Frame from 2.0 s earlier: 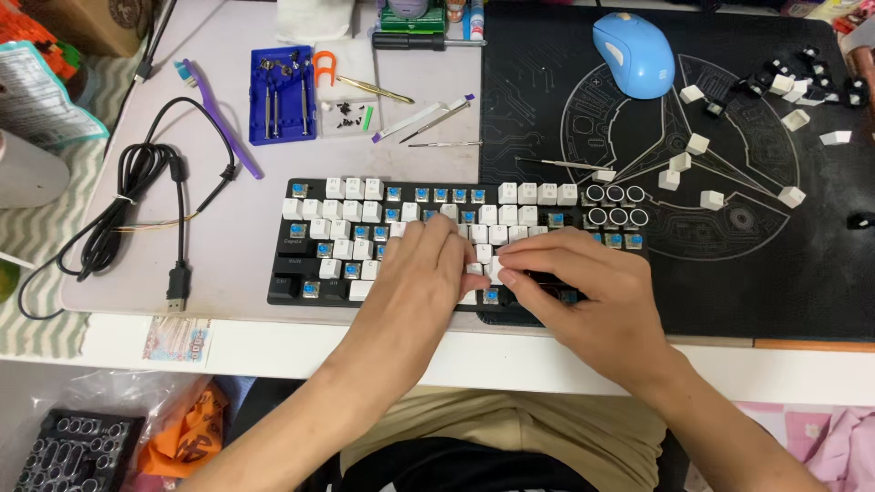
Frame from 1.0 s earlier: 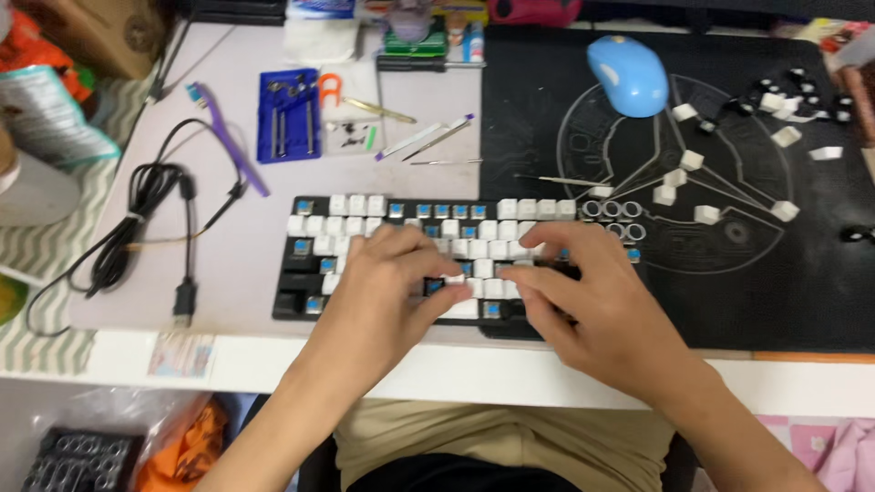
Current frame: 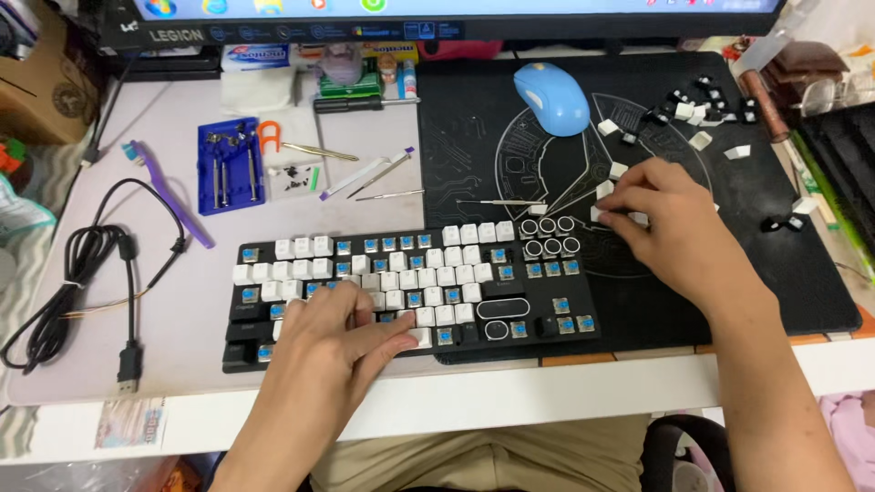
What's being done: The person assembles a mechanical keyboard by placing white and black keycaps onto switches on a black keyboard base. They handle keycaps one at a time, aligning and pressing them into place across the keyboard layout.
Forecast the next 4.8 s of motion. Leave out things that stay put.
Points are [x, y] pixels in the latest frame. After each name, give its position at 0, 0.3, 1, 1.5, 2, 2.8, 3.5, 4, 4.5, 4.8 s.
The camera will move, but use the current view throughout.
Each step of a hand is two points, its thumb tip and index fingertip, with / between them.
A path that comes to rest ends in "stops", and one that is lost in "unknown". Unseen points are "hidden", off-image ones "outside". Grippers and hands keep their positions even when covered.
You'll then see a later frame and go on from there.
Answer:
white keycap: [638, 217] [638, 217] [647, 225] [326, 305] [322, 307] [316, 311] stops
white keycap: [597, 213] [597, 222] [597, 222] [597, 222] [597, 222] [594, 224] [585, 236] stops
white keycap: [604, 190] [604, 190] [604, 190] [604, 190] [604, 190] [604, 190] [604, 190] [604, 193] [585, 212] [497, 240]
left hand: [408, 345]/[416, 317] [390, 362]/[389, 310] [251, 325]/[256, 305] [287, 362]/[285, 359] [285, 362]/[282, 357] [336, 366]/[328, 314] [332, 365]/[309, 307] [336, 365]/[314, 312] stops
right hand: [602, 218]/[599, 208] [661, 206]/[646, 193] [642, 227]/[635, 219] [331, 314]/[332, 307] [311, 326]/[341, 327] [600, 240]/[595, 226] [594, 241]/[587, 235] [622, 199]/[615, 186] [581, 227]/[584, 220] [493, 254]/[487, 213]

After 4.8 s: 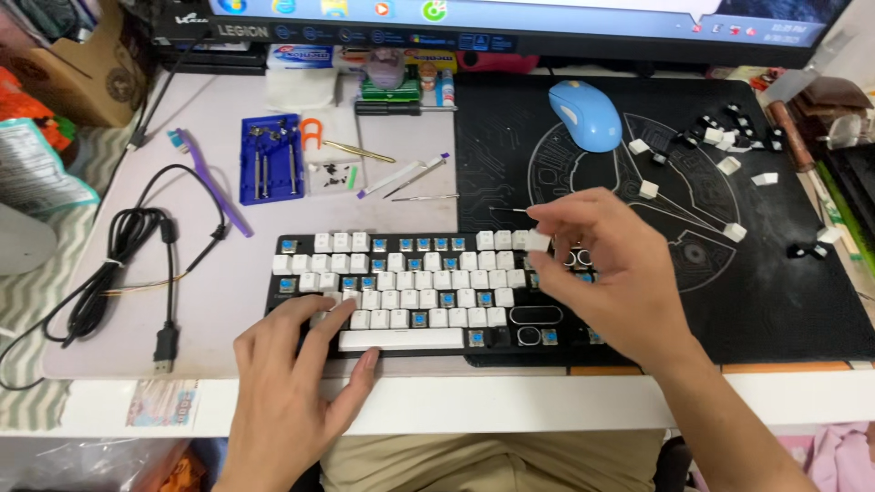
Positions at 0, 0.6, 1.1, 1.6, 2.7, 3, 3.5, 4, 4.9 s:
white keycap: [537, 242] [482, 251] [516, 278] [488, 292] [485, 299] stops
white keycap: [734, 232] [734, 232] [734, 232] [734, 232] [722, 229] [719, 228] [660, 247] [629, 236] [511, 279]
right hand: [534, 255]/[532, 215] [490, 262]/[472, 242] [528, 287]/[524, 279] [493, 300]/[489, 293] [666, 248]/[657, 234] [720, 243]/[716, 211] [673, 221]/[656, 200] [632, 246]/[635, 240] [437, 298]/[463, 305]

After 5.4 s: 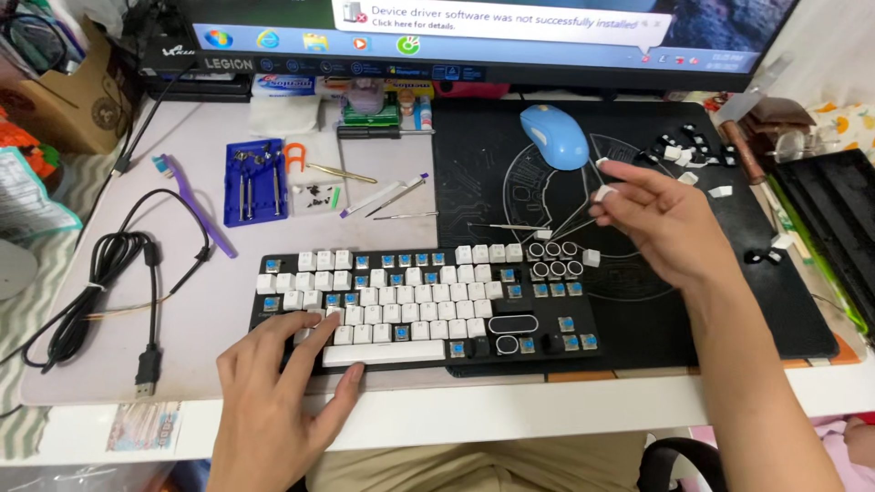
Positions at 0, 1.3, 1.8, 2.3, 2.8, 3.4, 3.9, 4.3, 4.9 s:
white keycap: [603, 195] [325, 298] hidden hidden hidden hidden hidden hidden hidden
white keycap: [602, 163] [602, 163] [602, 163] [603, 166] [576, 205] [361, 307] [284, 326] [278, 330] hidden
left hand: [357, 367]/[337, 317] [348, 364]/[328, 325] [366, 382]/[329, 308] [381, 371]/[330, 295] [379, 353]/[334, 304] [278, 361]/[259, 346] [239, 370]/[228, 334] [238, 366]/[241, 331] [319, 365]/[313, 325]
right hand: [608, 204]/[599, 168] [328, 303]/[326, 306] [356, 286]/[350, 284] [595, 179]/[601, 166] [593, 203]/[582, 209] [370, 317]/[357, 300] [290, 344]/[274, 332] [288, 340]/[277, 332] [384, 293]/[371, 278]

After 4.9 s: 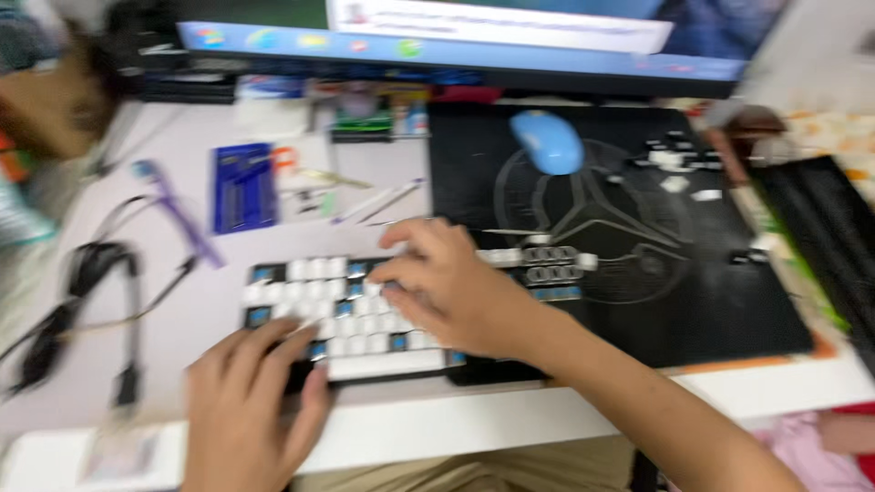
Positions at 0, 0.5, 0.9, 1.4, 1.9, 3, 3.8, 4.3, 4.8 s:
pile of black and white keycaps: [680, 157] [683, 155] [660, 159] [618, 190] [587, 231] [594, 219] [587, 216] stops
white keycap: hidden hidden hidden hidden hidden hidden [611, 251] [446, 276] [450, 278]
left hand: [321, 371]/[315, 330] [333, 362]/[312, 326] [280, 400]/[284, 343] [291, 387]/[282, 334] [337, 353]/[320, 325] [340, 360]/[323, 324] [354, 372]/[325, 325] [361, 376]/[321, 323] [360, 375]/[318, 323]
right hand: [388, 296]/[375, 280] [668, 153]/[685, 132] [638, 156]/[656, 126] [606, 191]/[596, 171] [681, 168]/[686, 156] [619, 223]/[610, 190] [611, 261]/[613, 258] [452, 282]/[450, 280] [436, 282]/[464, 296]

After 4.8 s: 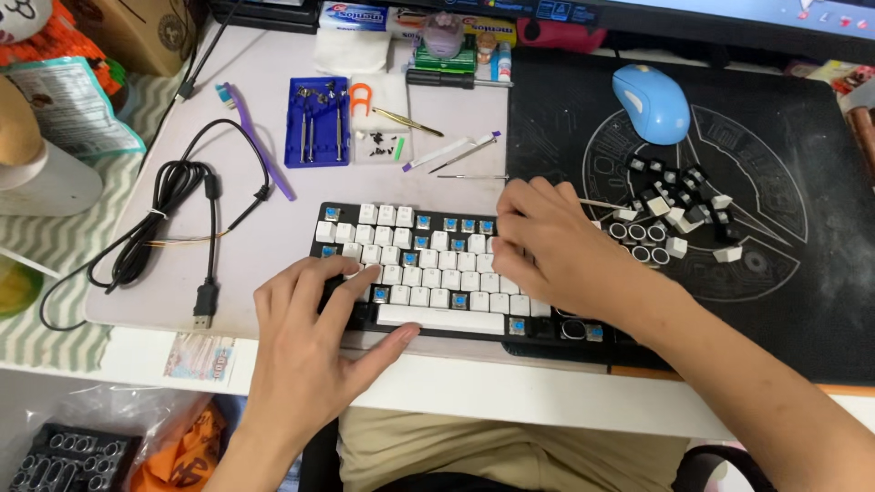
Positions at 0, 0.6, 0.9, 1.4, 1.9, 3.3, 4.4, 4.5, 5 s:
white keycap: [675, 247] [675, 247] [676, 248] [676, 248] [689, 244] [707, 266] [715, 277] stops
white keycap: [727, 253] [727, 253] [727, 253] [727, 253] [727, 253] [727, 253] [727, 253] [726, 250] [714, 235]
left hand: [411, 327]/[376, 269] [412, 326]/[379, 268] [408, 328]/[378, 271] [413, 324]/[380, 266] [537, 379]/[524, 280] [619, 347]/[568, 248] [407, 324]/[385, 275] [402, 321]/[381, 279] [402, 313]/[387, 282]
right hand: [497, 245]/[525, 263] [558, 246]/[547, 266] [626, 248]/[592, 224] [679, 254]/[675, 244] [698, 253]/[694, 253] [702, 272]/[699, 266] [718, 277]/[712, 276] [742, 258]/[742, 254] [730, 233]/[724, 224]

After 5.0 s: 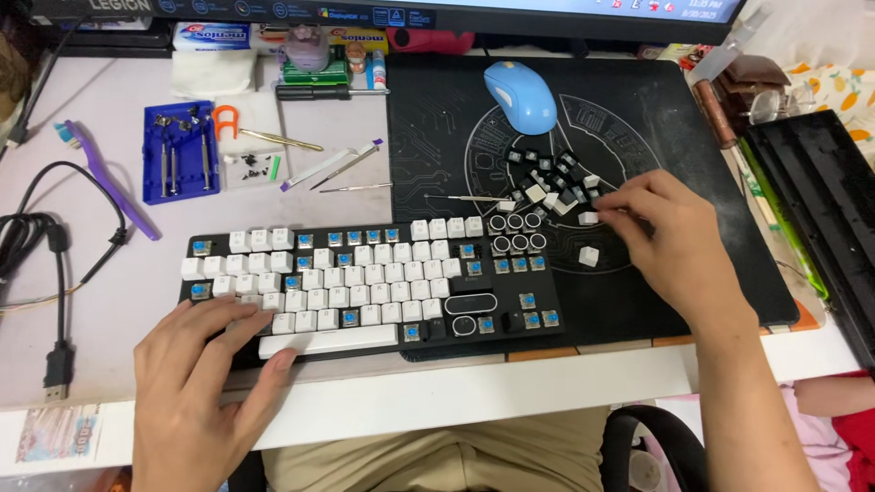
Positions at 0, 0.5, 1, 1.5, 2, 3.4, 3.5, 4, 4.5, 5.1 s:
white keycap: [588, 217] [578, 206] [545, 262] [500, 260] [470, 267] [471, 265] [470, 265] hidden hidden [473, 267]
right hand: [603, 213]/[597, 206] [595, 213]/[590, 207] [557, 243]/[549, 258] [510, 261]/[492, 245] [471, 262]/[467, 262] [483, 273]/[476, 267] [482, 273]/[476, 267] [447, 291]/[480, 293] [455, 269]/[483, 287] [608, 206]/[598, 191]

